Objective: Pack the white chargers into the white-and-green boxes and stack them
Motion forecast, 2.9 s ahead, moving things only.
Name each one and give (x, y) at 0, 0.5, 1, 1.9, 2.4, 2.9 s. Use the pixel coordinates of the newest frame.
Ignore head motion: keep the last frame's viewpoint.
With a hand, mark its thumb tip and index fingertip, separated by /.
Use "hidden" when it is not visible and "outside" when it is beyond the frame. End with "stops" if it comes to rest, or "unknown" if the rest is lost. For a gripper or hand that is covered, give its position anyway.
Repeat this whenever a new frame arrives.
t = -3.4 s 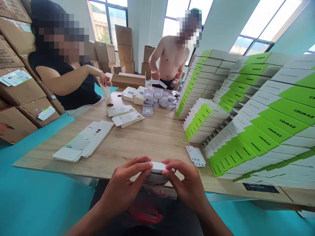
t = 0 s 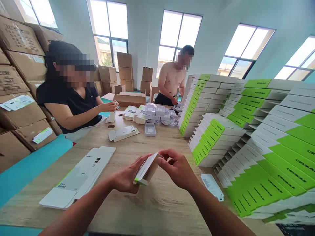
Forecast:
white-and-green box: (147, 169) (138, 159) (123, 146) (148, 173) (164, 184) outside
white charger in plastic tray: (150, 130) (150, 130) (149, 129) (176, 201) (173, 188) (176, 209)
left hand: (137, 187)/(152, 155) (138, 174)/(141, 147) (132, 156)/(122, 142) (141, 190)/(153, 159) (156, 200)/(167, 167) (170, 235)/(160, 202)
right hand: (158, 157)/(158, 158) (146, 152)/(149, 154) (149, 136)/(147, 134) (192, 229)/(178, 192) (206, 204)/(204, 170) (194, 235)/(200, 210)

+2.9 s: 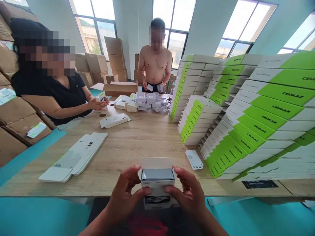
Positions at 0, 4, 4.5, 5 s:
white-and-green box: (157, 187) (207, 97) stops
left hand: (147, 188)/(140, 167) (190, 124)/(186, 119) (187, 128)/(185, 124) (130, 120)/(130, 112)
right hand: (167, 188)/(172, 170) (194, 139)/(193, 137) (182, 161)/(182, 153) unknown

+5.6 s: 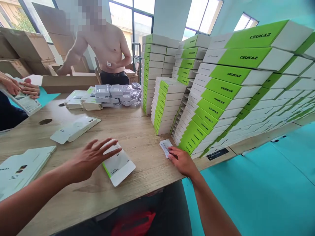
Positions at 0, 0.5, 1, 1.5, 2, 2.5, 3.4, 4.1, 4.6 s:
white-and-green box: (117, 163) (116, 152) (85, 158) (68, 164) (69, 154) (84, 144) (75, 159) (108, 160) (118, 195)
white instruction card: (167, 147) (147, 163) hidden hidden hidden hidden hidden hidden hidden
white charger in plastic tray: hidden hidden hidden hidden hidden (105, 94) (123, 165) (114, 159) (121, 185)
left hand: (98, 164)/(120, 150) (105, 168)/(126, 141) (92, 178)/(109, 142) (90, 178)/(95, 142) (86, 165)/(81, 140) (91, 157)/(92, 137) (85, 178)/(94, 140) (111, 178)/(121, 148) (108, 205)/(105, 186)
right hand: (169, 153)/(166, 154) (151, 155)/(153, 162) (107, 146)/(114, 145) (95, 143)/(108, 147) (106, 117)/(109, 117) (96, 92)/(97, 90) (133, 179)/(122, 157) (113, 179)/(130, 134) (134, 195)/(130, 183)

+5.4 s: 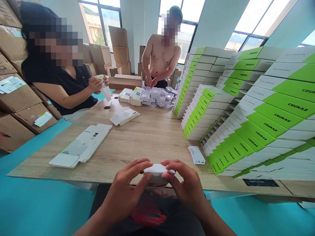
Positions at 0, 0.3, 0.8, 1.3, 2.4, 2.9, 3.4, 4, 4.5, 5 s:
white-and-green box: (157, 174) (157, 176) (160, 152) (213, 89) (217, 87) stops
white-and-green box: (125, 116) (125, 116) (125, 116) (125, 116) (134, 155) (148, 141) (146, 145) (150, 145) (140, 137) (132, 131)
white instruction card: (196, 155) (196, 155) (196, 155) (196, 155) (197, 151) (173, 147) hidden hidden hidden hidden
white charger in plastic tray: hidden hidden hidden hidden hidden hidden hidden hidden (144, 93) (135, 100)
right hand: (164, 173)/(164, 173) (165, 181)/(163, 178) (171, 169)/(168, 150) (196, 98)/(198, 92) (196, 158)/(194, 159) (181, 144)/(183, 151) (154, 131)/(153, 136) (152, 129)/(157, 138) (135, 101)/(135, 95) (135, 108)/(134, 96)

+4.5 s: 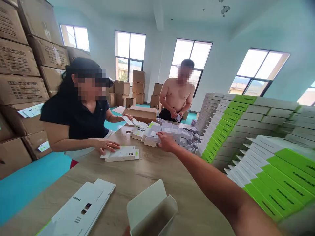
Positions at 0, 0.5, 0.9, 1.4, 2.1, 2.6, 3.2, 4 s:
white-and-green box: outside (144, 213) outside outside outside hidden hidden hidden
white charger in plastic tray: (166, 136) (155, 147) outside outside outside hidden hidden hidden
right hand: (154, 147)/(154, 137) (154, 158)/(154, 140) outside outside unknown

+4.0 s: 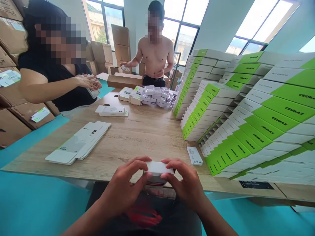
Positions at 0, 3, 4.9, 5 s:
white-and-green box: (157, 173) (221, 82) stops
white-and-green box: (112, 110) (139, 159) hidden (143, 137)
left hand: (147, 173)/(148, 173) (131, 142)/(153, 141) unknown
right hand: (163, 175)/(166, 173) (202, 153)/(196, 156) (145, 90)/(145, 86) (146, 95)/(145, 87)

